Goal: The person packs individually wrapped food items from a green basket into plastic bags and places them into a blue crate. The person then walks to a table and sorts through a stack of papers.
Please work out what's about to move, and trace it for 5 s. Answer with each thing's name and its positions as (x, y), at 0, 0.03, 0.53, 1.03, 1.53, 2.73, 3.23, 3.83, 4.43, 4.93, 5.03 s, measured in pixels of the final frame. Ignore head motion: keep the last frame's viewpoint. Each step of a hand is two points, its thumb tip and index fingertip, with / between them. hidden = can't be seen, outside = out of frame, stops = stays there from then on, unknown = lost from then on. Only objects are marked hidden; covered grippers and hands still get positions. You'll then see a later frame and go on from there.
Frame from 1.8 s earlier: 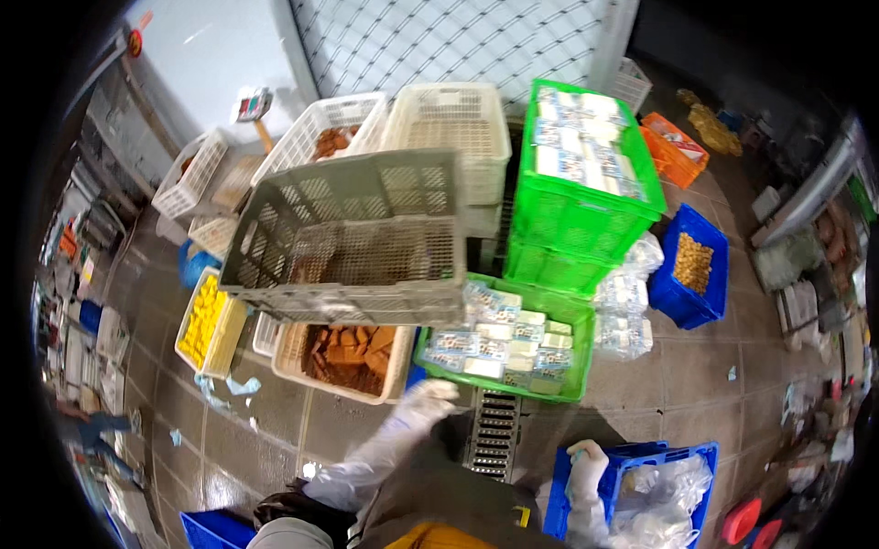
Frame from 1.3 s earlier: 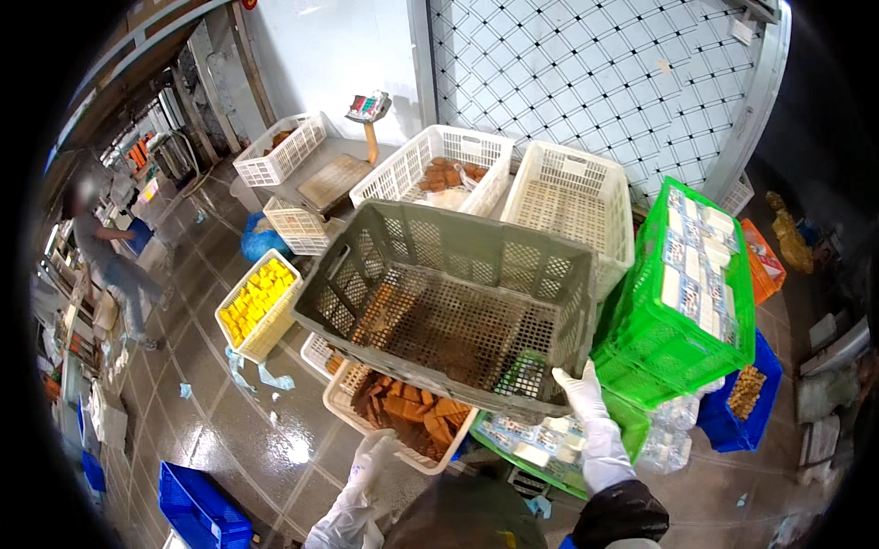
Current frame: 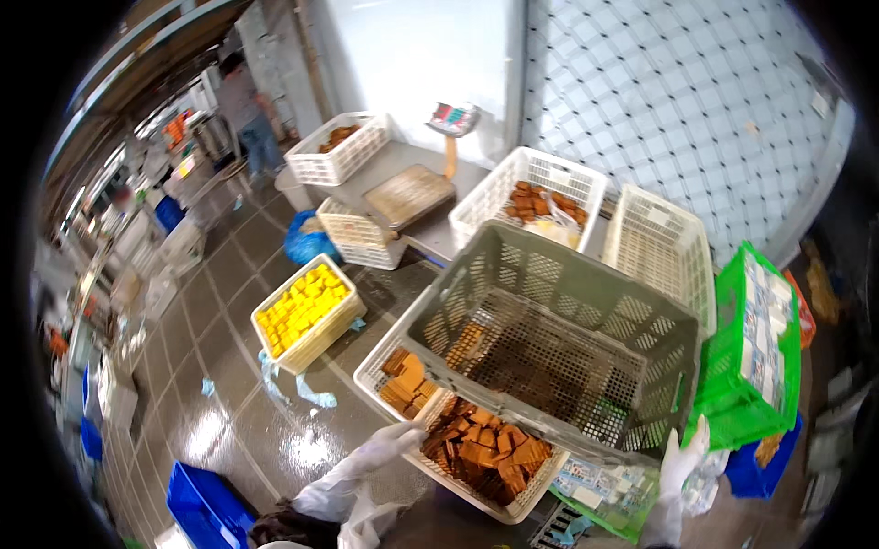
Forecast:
left hand: (418, 426)/(417, 412) (404, 437)/(405, 425) outside outside outside unknown
right hand: (673, 433)/(698, 416) (676, 434)/(698, 417) (332, 420)/(325, 402) (192, 476)/(189, 474) outside unknown

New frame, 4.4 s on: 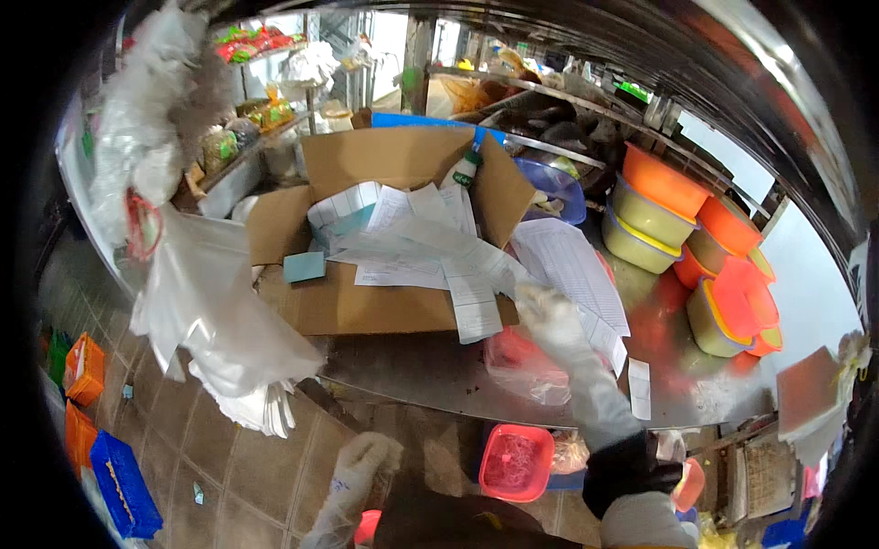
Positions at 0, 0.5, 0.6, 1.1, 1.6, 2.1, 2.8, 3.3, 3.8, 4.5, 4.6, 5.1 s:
white label strip with blue backing: (488, 264) (529, 285) (523, 293) (489, 302) (427, 348) (433, 355) (441, 424) (431, 434) (437, 439) hidden hidden hidden
white label strip with blue backing: hidden hidden hidden hidden (494, 276) (502, 279) (441, 331) (420, 334) (421, 335) (413, 280) (406, 276) (395, 281)
long white label strip with blue backing: hidden hidden hidden hidden hidden hidden (511, 292) (499, 284) (531, 277) (408, 329) (405, 326) (393, 328)
bunch of white label strips: hidden hidden hidden hidden hidden hidden hidden hidden hidden (445, 251) (445, 251) (468, 256)
left hand: (384, 447)/(395, 452) (397, 390)/(406, 402) (408, 390)/(418, 399) (442, 359)/(457, 345) (441, 323)/(446, 302) (435, 333)/(439, 308) (430, 323)/(448, 317) (432, 343)/(430, 309) (433, 347)/(434, 317) (417, 334)/(420, 314) (408, 337)/(409, 314) (400, 342)/(399, 315)
right hand: (514, 312)/(518, 291) (523, 270)/(528, 251) (529, 267)/(532, 255) (538, 312)/(534, 317) (532, 279)/(535, 265) (522, 267)/(524, 262) (486, 374)/(489, 369) (515, 294)/(527, 278) (549, 270)/(549, 268) (502, 300)/(505, 284) (491, 272)/(500, 255) (515, 272)/(517, 267)

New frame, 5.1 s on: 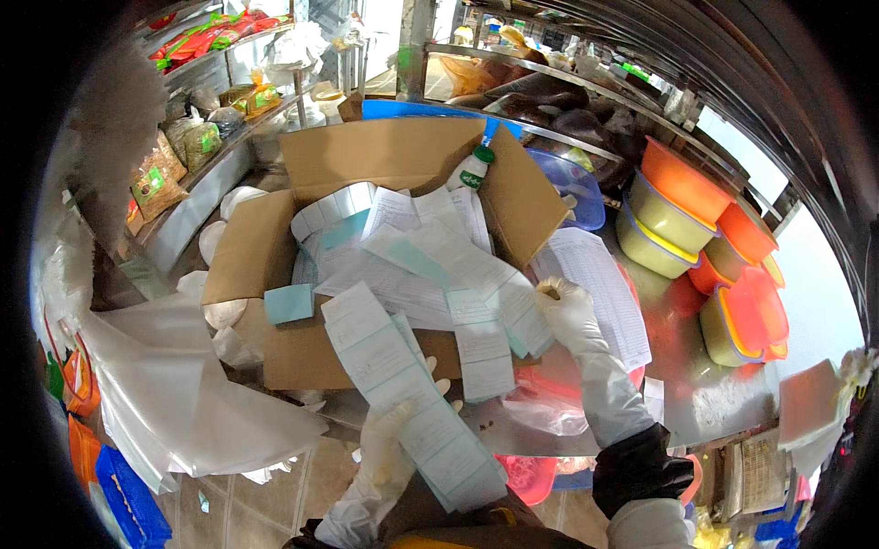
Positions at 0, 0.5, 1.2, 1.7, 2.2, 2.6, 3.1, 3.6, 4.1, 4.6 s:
long white label strip with blue backing: (409, 395) (388, 364) hidden hidden hidden hidden hidden hidden hidden hidden
bunch of white label strips: (488, 281) (452, 381) (392, 402) (399, 398) (403, 401) (393, 410) (456, 401) (635, 474) outside hidden
white label strip with light blue backing: (477, 336) (477, 336) (477, 336) (474, 271) (482, 275) (503, 265) (619, 400) (727, 532) hidden hidden
left hand: (417, 406)/(412, 362) (402, 399)/(422, 373) (394, 406)/(400, 374) (397, 405)/(406, 375) (397, 412)/(410, 376) (388, 422)/(403, 384) (466, 433)/(454, 384) (613, 485)/(628, 469) outside outside
right hand: (539, 296)/(541, 289) (516, 402)/(515, 399) (496, 304)/(528, 261) (494, 286)/(513, 254) (496, 271)/(514, 241) (531, 261)/(534, 249) (674, 358)/(673, 342) (710, 503)/(715, 490) outside unknown

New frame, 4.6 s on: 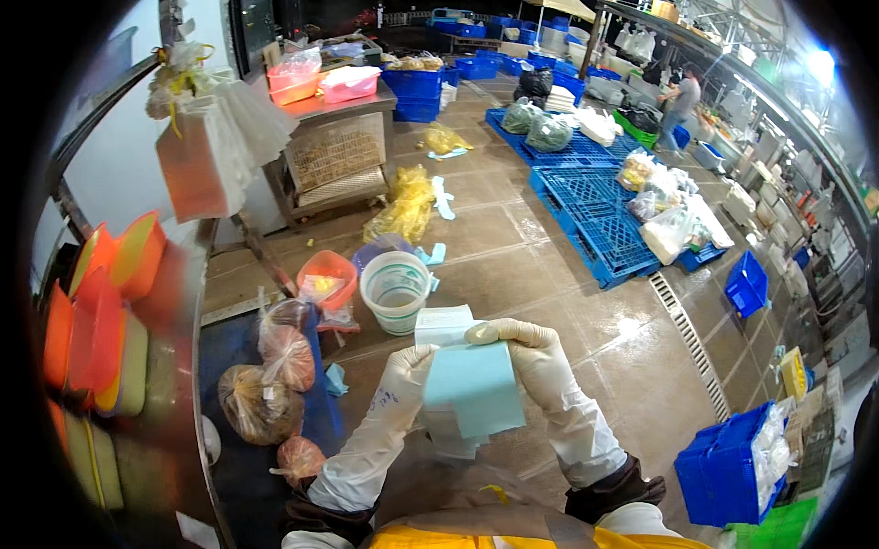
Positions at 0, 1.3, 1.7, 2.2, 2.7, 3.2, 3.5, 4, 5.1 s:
bunch of white label strips: (445, 336) (674, 256) (715, 244) (731, 239) (757, 243) (774, 250) (786, 258) (800, 279) (818, 300)
white label strip with light blue backing: (474, 388) (711, 293) (744, 248) hidden hidden hidden hidden hidden hidden
left hand: (448, 352)/(456, 351) (678, 269)/(667, 269) (702, 237)/(697, 230) (720, 229)/(716, 230) (752, 234)/(748, 234) (771, 243)/(768, 245) (783, 250)/(780, 252) (798, 268)/(798, 272) (816, 287)/(816, 291)
right hand: (494, 344)/(483, 337) (717, 284)/(719, 280) (743, 236)/(739, 229) (731, 231)/(728, 234) (763, 233)/(761, 230) (790, 238)/(789, 237) (791, 249)/(790, 248) (807, 261)/(806, 260) (826, 285)/(825, 287)

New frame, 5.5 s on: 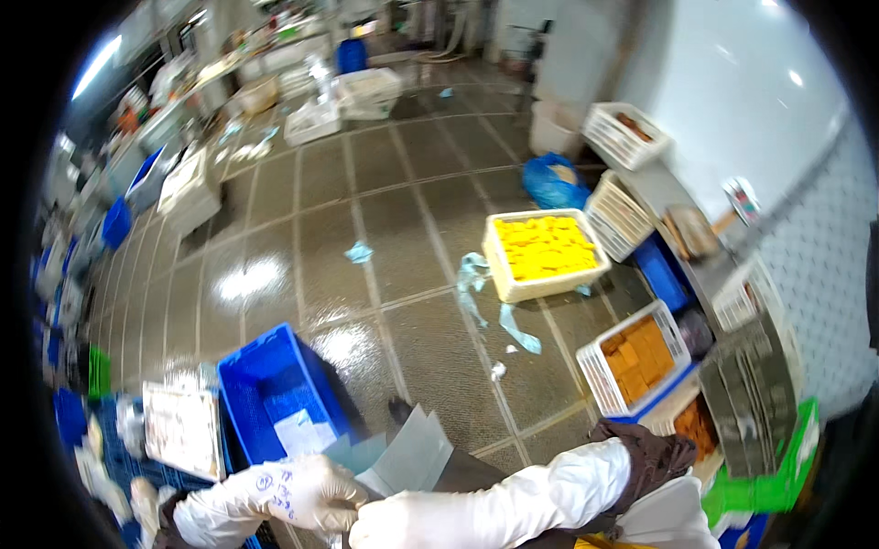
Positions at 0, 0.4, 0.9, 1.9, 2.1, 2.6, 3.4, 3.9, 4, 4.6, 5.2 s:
bunch of white label strips: (408, 456) (301, 273) (299, 141) (179, 138) (167, 145) (130, 170) (88, 216) (73, 247) (68, 249) (63, 255) (58, 258)
white label strip with light blue backing: hidden (311, 262) (214, 156) (176, 102) (163, 112) hidden hidden hidden hidden hidden hidden
left hand: (363, 523)/(371, 509) (281, 312)/(279, 315) (279, 159)/(274, 170) (176, 143)/(176, 148) (164, 149)/(165, 155) (128, 170)/(129, 177) (89, 217)/(89, 213) (70, 242)/(63, 256) (64, 249)/(59, 262) (60, 250)/(62, 252) (58, 257)/(59, 257)
right hand: outside (321, 262)/(298, 263) (316, 104)/(293, 117) (180, 95)/(176, 103) (165, 108)/(161, 116) (124, 162)/(125, 163) (91, 201)/(91, 207) (77, 239)/(79, 243) (75, 243)/(76, 247) (66, 251)/(68, 253) (61, 247)/(61, 248)

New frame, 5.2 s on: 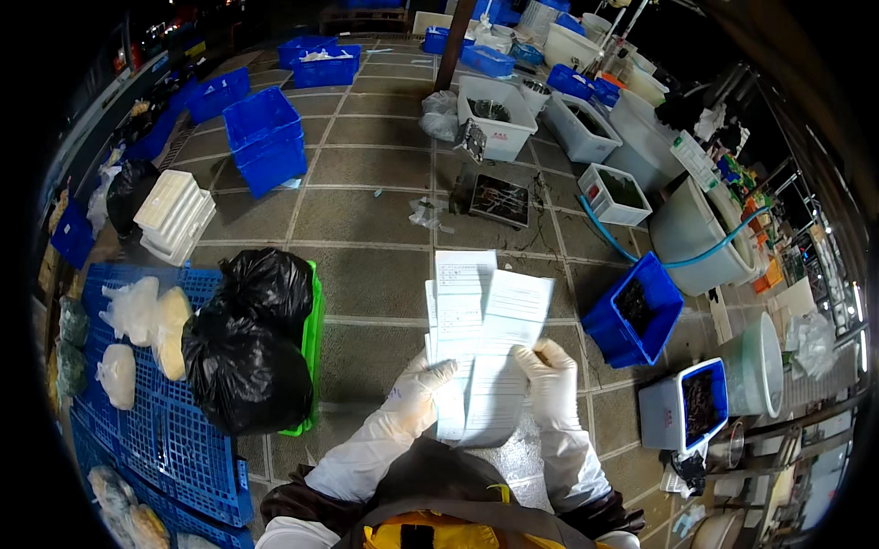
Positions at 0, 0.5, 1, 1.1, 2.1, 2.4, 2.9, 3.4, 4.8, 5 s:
long white label strip with blue backing: (505, 351) (558, 219) (574, 174) (572, 161) (618, 93) (611, 96) (619, 75) (575, 152) (582, 126) (585, 118)
bunch of white label strips: (456, 336) (530, 220) (546, 170) (545, 156) (550, 118) (582, 143) (560, 110) (563, 106) (577, 107) (572, 141)
left hand: (458, 367)/(465, 343) (540, 231)/(541, 221) (547, 167)/(549, 170) (551, 154)/(553, 157) (546, 112)/(552, 104) (590, 136)/(588, 140) (557, 98)/(561, 109) (564, 117)/(565, 118) (572, 116)/(576, 120) (575, 120)/(575, 131)
right hand: (520, 352)/(520, 353) (571, 219)/(571, 217) (581, 177)/(583, 176) (577, 162)/(579, 163) (627, 81)/(620, 82) (618, 72)/(614, 73) (622, 66)/(614, 64) (631, 98)/(614, 92) (594, 118)/(592, 112) (600, 107)/(600, 101)

